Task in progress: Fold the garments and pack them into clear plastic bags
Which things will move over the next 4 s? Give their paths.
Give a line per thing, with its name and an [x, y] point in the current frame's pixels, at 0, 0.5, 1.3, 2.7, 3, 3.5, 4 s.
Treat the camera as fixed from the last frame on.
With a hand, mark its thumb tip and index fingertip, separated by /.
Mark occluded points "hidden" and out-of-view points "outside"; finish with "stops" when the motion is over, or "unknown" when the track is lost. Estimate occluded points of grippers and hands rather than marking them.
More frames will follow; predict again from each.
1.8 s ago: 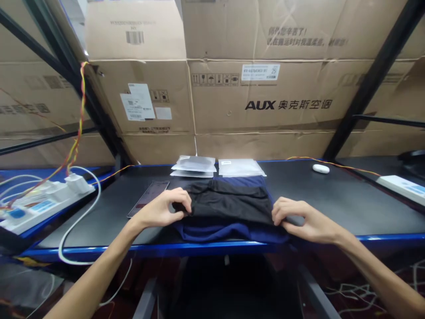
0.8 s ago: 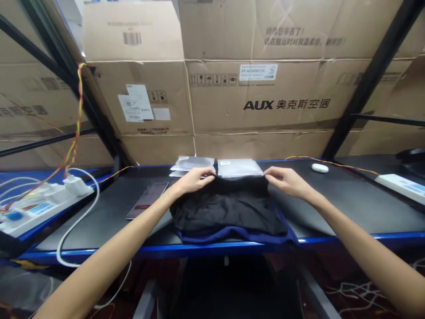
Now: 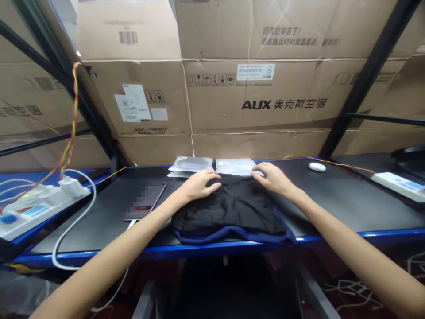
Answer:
black shorts: [227, 204] [226, 207] [224, 215] stops
frosted plastic bag: [193, 164] [193, 164] [192, 164] [224, 182] [226, 182] [227, 182] [232, 182]
left hand: [220, 185]/[222, 179] [223, 210]/[226, 190] [204, 182]/[210, 172] [197, 193]/[220, 182] [198, 190]/[208, 186] [202, 190]/[208, 189] [206, 193]/[209, 193]
right hand: [253, 175]/[250, 173] [241, 207]/[233, 189] unknown

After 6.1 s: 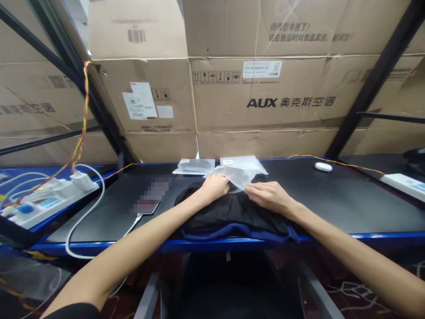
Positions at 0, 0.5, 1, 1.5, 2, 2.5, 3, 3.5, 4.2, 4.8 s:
frosted plastic bag: [234, 178] [233, 175] [235, 169] [240, 163] stops
black shorts: [232, 183] [231, 199] [229, 201] [230, 201] [240, 197] [239, 194] [255, 187] [255, 193] [235, 193] [238, 193]
left hand: [228, 185]/[233, 177] [215, 201]/[228, 201] [208, 207]/[227, 206] [206, 202]/[230, 194] [232, 203]/[241, 184] [219, 192]/[237, 189] [249, 193]/[249, 186] [261, 200]/[255, 190] [215, 193]/[217, 189] [226, 188]/[224, 187]
right hand: [249, 192]/[247, 194] [257, 185]/[258, 190] [257, 177]/[247, 175] [263, 168]/[256, 164] [261, 193]/[253, 188] [266, 200]/[255, 191] [272, 184]/[263, 181] [265, 200]/[255, 190] [271, 198]/[256, 188] [264, 200]/[256, 191]

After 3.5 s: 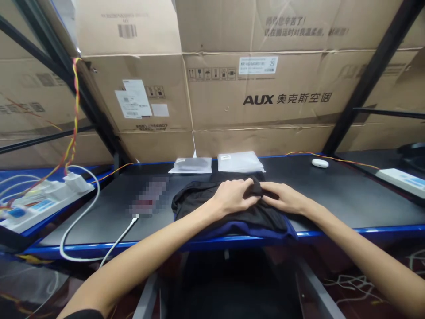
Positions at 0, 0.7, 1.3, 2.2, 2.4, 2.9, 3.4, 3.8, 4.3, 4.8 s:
black shorts: [252, 191] [233, 191] [236, 191] [226, 191] [226, 191] [230, 201] [231, 199] [231, 196] [232, 199] [232, 200]
left hand: [258, 198]/[252, 188] [212, 192]/[214, 187] [223, 187]/[221, 185] [197, 190]/[201, 187] [199, 191]/[199, 189] [194, 227]/[196, 225] [212, 190]/[213, 186] [213, 176]/[213, 179] [218, 173]/[217, 174] [226, 200]/[229, 184]
right hand: [263, 197]/[252, 188] [269, 195]/[254, 186] [262, 198]/[254, 188] [264, 197]/[255, 190] [263, 197]/[259, 196] [279, 215]/[276, 216] [271, 186]/[265, 179] [268, 169]/[270, 173] [258, 175]/[269, 178] [240, 195]/[234, 183]

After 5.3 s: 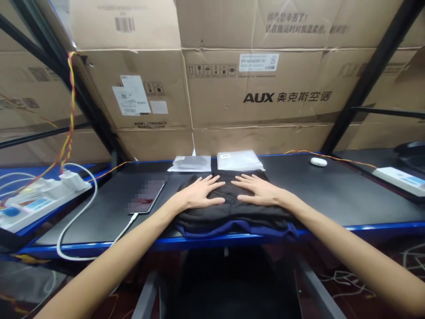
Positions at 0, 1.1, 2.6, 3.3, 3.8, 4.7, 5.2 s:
frosted plastic bag: [191, 163] [193, 163] [231, 179] [233, 176] [230, 176] [224, 174] [229, 173]
right hand: [239, 200]/[231, 183] [240, 200]/[232, 183] [256, 176]/[250, 177] [214, 193]/[215, 190] [227, 189]/[226, 189] [249, 183]/[247, 184] [249, 188]/[243, 188]

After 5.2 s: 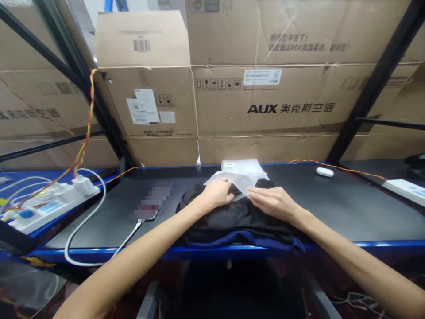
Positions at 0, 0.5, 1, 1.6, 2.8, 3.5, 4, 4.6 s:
frosted plastic bag: [234, 182] [234, 179] [234, 177] [241, 168] stops
black shorts: [233, 188] [237, 205] [236, 210] [237, 210] [242, 199] [263, 202] [256, 201] [242, 200]
left hand: [231, 193]/[235, 183] [209, 205]/[235, 203] [205, 216]/[234, 210] [209, 209]/[233, 201] [225, 198]/[237, 195] [266, 213]/[261, 200] [252, 189]/[250, 190] [223, 204]/[224, 200]

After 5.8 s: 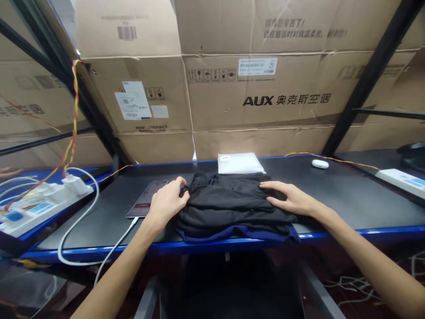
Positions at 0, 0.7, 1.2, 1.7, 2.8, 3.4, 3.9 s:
black shorts: [227, 193] [230, 192] [231, 195] [232, 201] stops
left hand: [186, 191]/[186, 187] [198, 190]/[202, 187] [190, 211]/[195, 212] [201, 196]/[200, 201] [218, 173]/[220, 175] [225, 205]/[230, 185] [226, 204]/[227, 184]
right hand: [269, 198]/[259, 186] [266, 199]/[261, 198] [279, 206]/[273, 210] [277, 200]/[269, 197] [262, 177]/[265, 175] [240, 203]/[231, 183] [239, 205]/[231, 184]

